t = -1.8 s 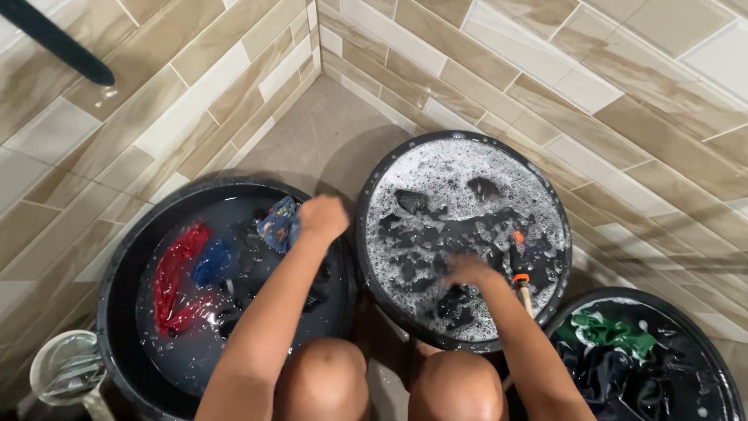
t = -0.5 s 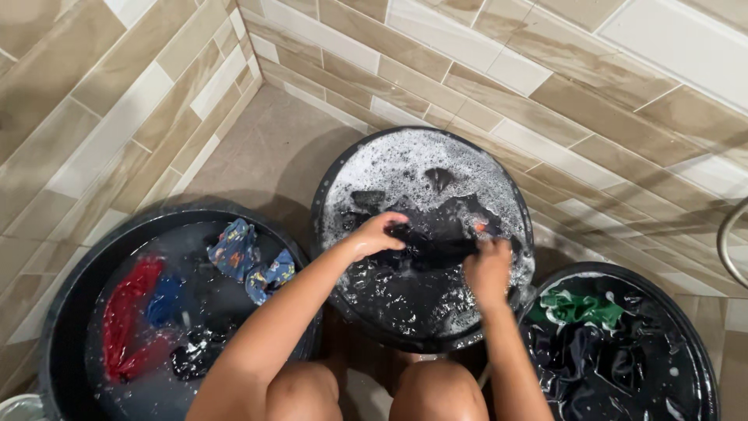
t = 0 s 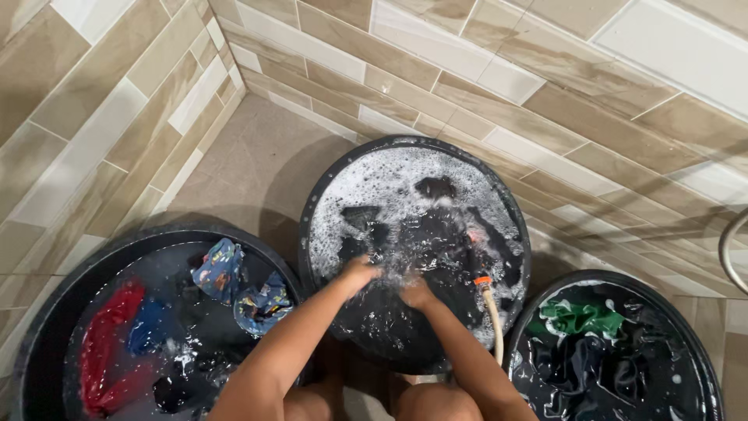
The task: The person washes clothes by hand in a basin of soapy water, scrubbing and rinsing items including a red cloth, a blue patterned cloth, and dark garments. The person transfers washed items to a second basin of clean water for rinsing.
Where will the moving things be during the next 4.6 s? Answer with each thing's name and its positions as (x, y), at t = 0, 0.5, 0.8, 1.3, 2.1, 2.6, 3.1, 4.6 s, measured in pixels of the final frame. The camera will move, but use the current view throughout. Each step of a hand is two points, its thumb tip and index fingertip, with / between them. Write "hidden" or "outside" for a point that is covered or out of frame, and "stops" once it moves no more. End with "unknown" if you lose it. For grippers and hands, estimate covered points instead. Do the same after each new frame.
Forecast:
black garment: (392, 284) (427, 276) (462, 262) (423, 273) (433, 260) outside (412, 272) (642, 344)
left hand: (384, 268)/(370, 251) (408, 239)/(417, 208) (446, 236)/(462, 199) (381, 280)/(397, 248) (396, 253)/(401, 219) (494, 233)/(521, 161) (384, 285)/(393, 257) (474, 277)/(486, 241)
right hand: (386, 283)/(388, 259) (471, 262)/(465, 247) (462, 258)/(494, 204) (469, 276)/(466, 254) (475, 276)/(463, 245) (672, 267)/(697, 255) (435, 273)/(434, 264) outside

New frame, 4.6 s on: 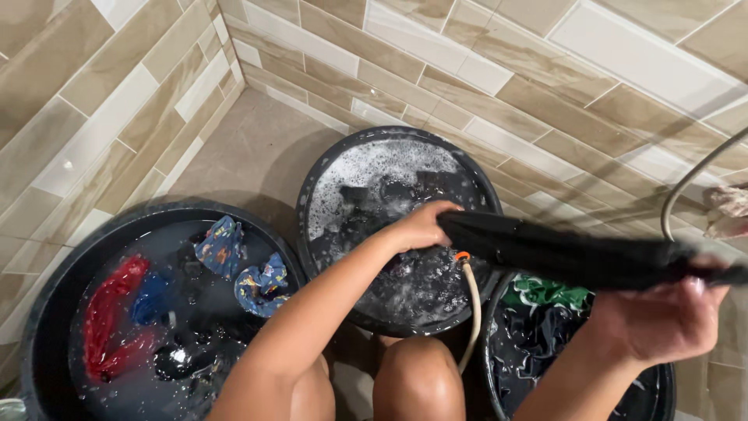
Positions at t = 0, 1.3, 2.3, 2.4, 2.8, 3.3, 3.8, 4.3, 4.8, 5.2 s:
black garment: (567, 254) (430, 219) (390, 271) (369, 252) (314, 256) (249, 260) stops
black garment with green marks: hidden hidden hidden hidden (364, 196) (369, 257) (403, 207) (392, 216) (404, 206) (375, 252)
left hand: (449, 242)/(461, 211) (441, 194)/(439, 190) (409, 246)/(406, 243) (394, 227)/(390, 230) (284, 218)/(272, 219) (354, 233)/(356, 222) (362, 200)/(385, 214) (387, 202)/(398, 213) (358, 198)/(352, 184) (357, 269)/(366, 241)
right hand: (691, 292)/(683, 275) (477, 198)/(460, 191) (357, 289)/(345, 274) (361, 278)/(345, 269) (397, 218)/(360, 189) (377, 264)/(377, 253) (423, 187)/(434, 181) (360, 229)/(375, 234) (459, 186)/(463, 189) (376, 285)/(365, 249)

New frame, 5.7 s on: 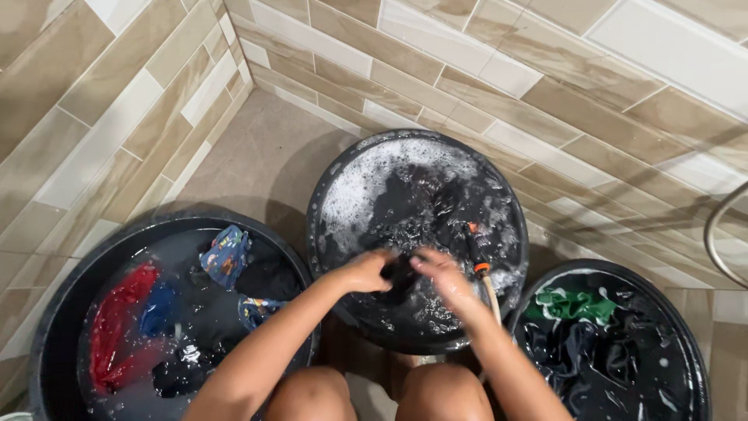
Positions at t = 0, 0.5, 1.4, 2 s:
black garment with green marks: (401, 275) (449, 236) (416, 242) (437, 231)
left hand: (390, 286)/(398, 254) (362, 218)/(363, 212) (360, 208)/(366, 206) (440, 223)/(455, 189)
right hand: (413, 260)/(408, 252) (580, 228)/(571, 224) (487, 237)/(488, 238) (437, 240)/(453, 178)

